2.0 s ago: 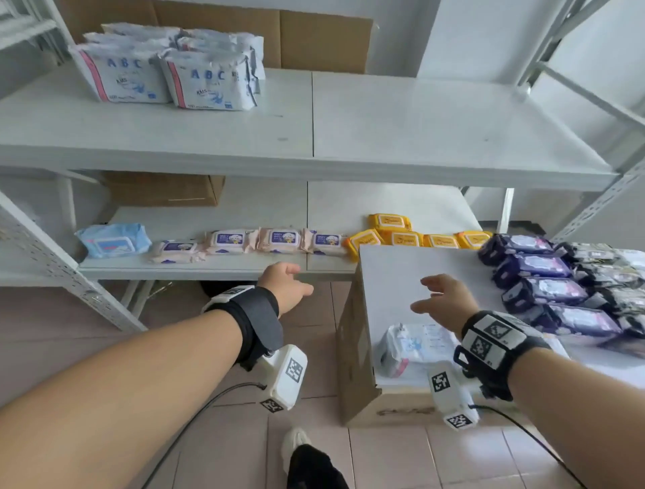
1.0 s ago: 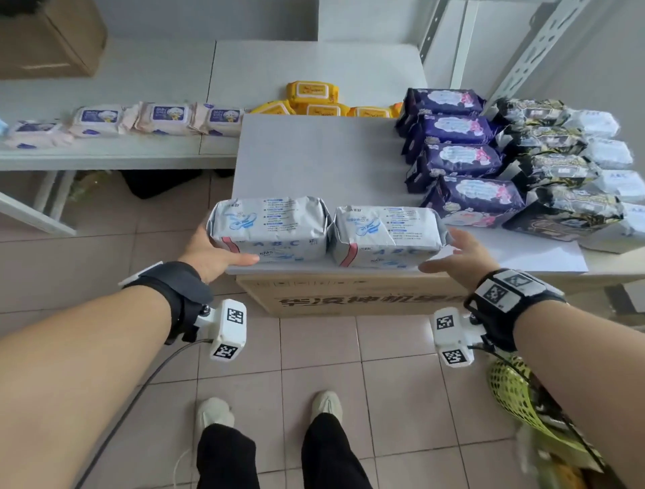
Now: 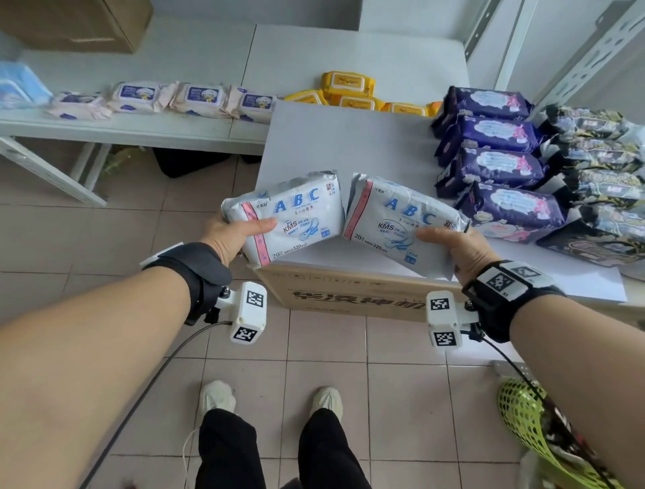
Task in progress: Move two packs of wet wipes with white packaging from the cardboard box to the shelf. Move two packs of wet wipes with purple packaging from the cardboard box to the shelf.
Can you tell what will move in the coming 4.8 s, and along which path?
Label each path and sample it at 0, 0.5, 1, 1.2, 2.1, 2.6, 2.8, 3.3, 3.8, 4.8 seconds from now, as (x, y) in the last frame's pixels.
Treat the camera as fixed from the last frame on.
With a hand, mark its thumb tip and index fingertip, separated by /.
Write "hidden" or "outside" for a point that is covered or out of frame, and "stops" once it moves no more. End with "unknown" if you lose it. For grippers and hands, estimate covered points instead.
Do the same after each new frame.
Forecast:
white ABC wipes pack: (287, 217) (168, 109) outside outside outside outside outside outside outside outside
white ABC wipes pack: (403, 226) (330, 77) outside outside outside outside outside outside stops
left hand: (275, 224)/(263, 217) (137, 113)/(157, 126) outside outside outside outside outside outside outside (314, 78)/(313, 38)
right hand: (411, 237)/(415, 221) (370, 85)/(358, 78) outside outside outside outside outside outside outside (411, 192)/(470, 184)

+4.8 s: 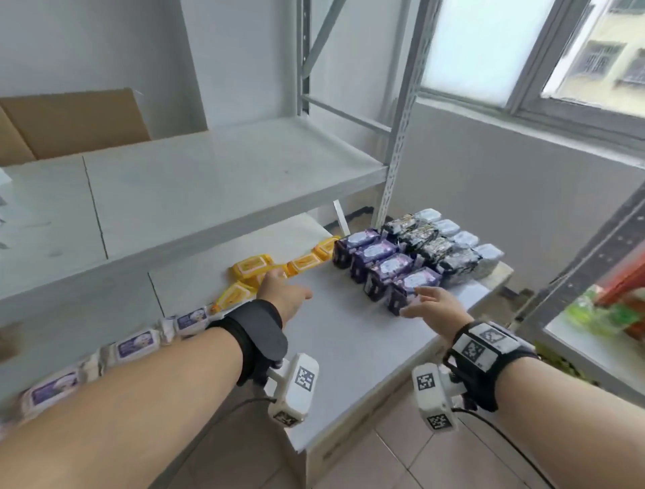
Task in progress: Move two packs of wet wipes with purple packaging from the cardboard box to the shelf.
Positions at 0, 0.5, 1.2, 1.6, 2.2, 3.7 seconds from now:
purple wipes pack: (414, 288) (414, 288) (409, 289) (404, 295) (399, 298) (122, 189)
purple wipes pack: (389, 273) (389, 273) (393, 265) (390, 267) (372, 274) outside
left hand: (308, 292)/(282, 269) (368, 282)/(339, 273) (389, 283)/(361, 272) (389, 285)/(367, 278) (374, 291)/(352, 289) outside
right hand: (401, 316)/(414, 293) (435, 289)/(443, 276) (420, 302)/(419, 284) (415, 308)/(406, 292) (407, 306)/(394, 297) (135, 171)/(137, 185)

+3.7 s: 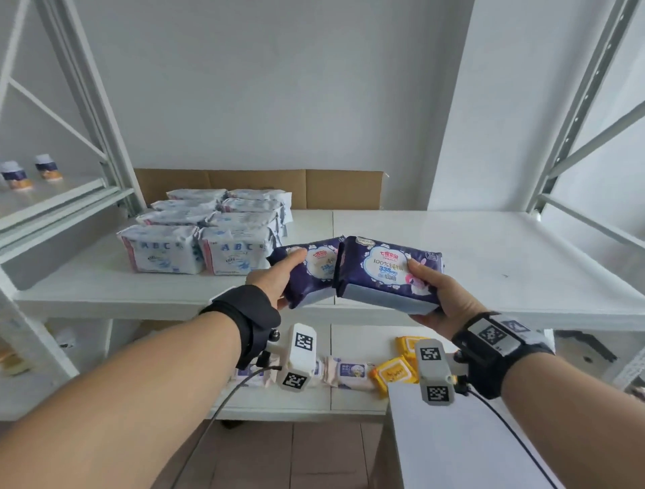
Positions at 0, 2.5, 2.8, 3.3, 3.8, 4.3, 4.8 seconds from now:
purple wipes pack: (389, 273) (322, 219) stops
purple wipes pack: (307, 269) (322, 198) (330, 206) stops
left hand: (307, 251)/(295, 268) (308, 194)/(305, 187) (328, 181)/(330, 170) (391, 231)/(395, 219) (551, 404)/(536, 382) (545, 408)/(517, 385) (547, 394)/(520, 369)
right hand: (406, 265)/(397, 272) (337, 229)/(341, 220) (349, 229)/(353, 218) (414, 280)/(418, 263) outside/(633, 466) outside (616, 459)/outside

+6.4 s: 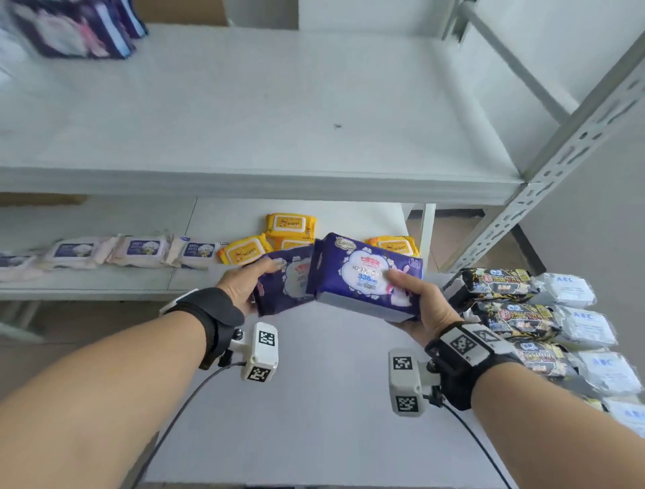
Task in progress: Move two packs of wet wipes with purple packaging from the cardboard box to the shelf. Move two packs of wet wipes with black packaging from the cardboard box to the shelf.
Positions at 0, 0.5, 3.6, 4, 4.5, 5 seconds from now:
purple wipes pack: (368, 276) (188, 143) (29, 58) stops
purple wipes pack: (287, 279) (111, 216) (64, 26) (56, 32) stops
left hand: (286, 266)/(284, 264) (105, 184)/(122, 186) outside (44, 27)/(53, 1) (245, 307)/(263, 270) (426, 440)/(410, 362)
right hand: (380, 283)/(379, 277) (252, 149)/(231, 157) (85, 78)/(114, 61) (87, 105)/(111, 90) (293, 408)/(344, 372) outside

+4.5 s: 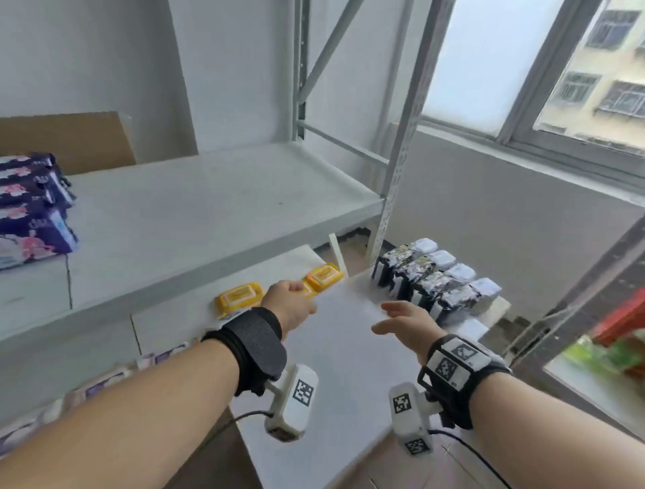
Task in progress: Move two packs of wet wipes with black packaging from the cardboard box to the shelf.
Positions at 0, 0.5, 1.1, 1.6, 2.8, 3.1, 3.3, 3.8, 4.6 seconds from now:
black wipes pack: (453, 302) (453, 302) (447, 305) (435, 319) (389, 234) (343, 221) (291, 225) (122, 228) (82, 125)
black wipes pack: (431, 287) (431, 287) (423, 288) (417, 294) (340, 253) (285, 258) (209, 270) outside outside
left hand: (313, 304)/(303, 286) (421, 323)/(389, 301) (434, 289)/(399, 287) (430, 301)/(407, 295) (354, 249)/(340, 261) (294, 249)/(276, 267) (210, 260)/(200, 280) outside outside
right hand: (370, 330)/(376, 307) (493, 347)/(496, 319) (477, 303)/(472, 282) (461, 311)/(444, 295) (418, 215)/(406, 225) (372, 201)/(361, 216) (324, 201)/(311, 219) (161, 206)/(147, 223) (95, 118)/(101, 113)

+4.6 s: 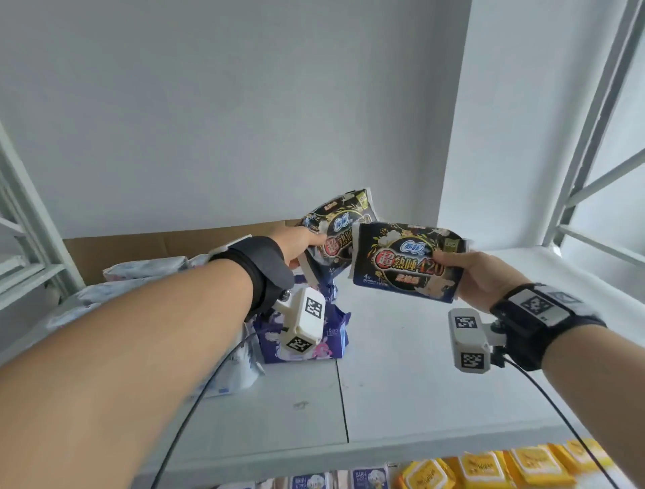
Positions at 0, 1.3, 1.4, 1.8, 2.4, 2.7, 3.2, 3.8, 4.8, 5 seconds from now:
black wipes pack: (408, 261) (373, 275) (372, 276) (371, 276) (379, 286) (379, 286) (379, 286) hidden hidden hidden
black wipes pack: (338, 232) (363, 252) (364, 253) (365, 252) (355, 253) (355, 253) (355, 253) hidden hidden hidden
right hand: (429, 260)/(420, 246) (395, 289)/(385, 269) (393, 289)/(382, 270) (392, 293)/(384, 274) (438, 336)/(442, 308) outside/(575, 450) outside outside outside outside

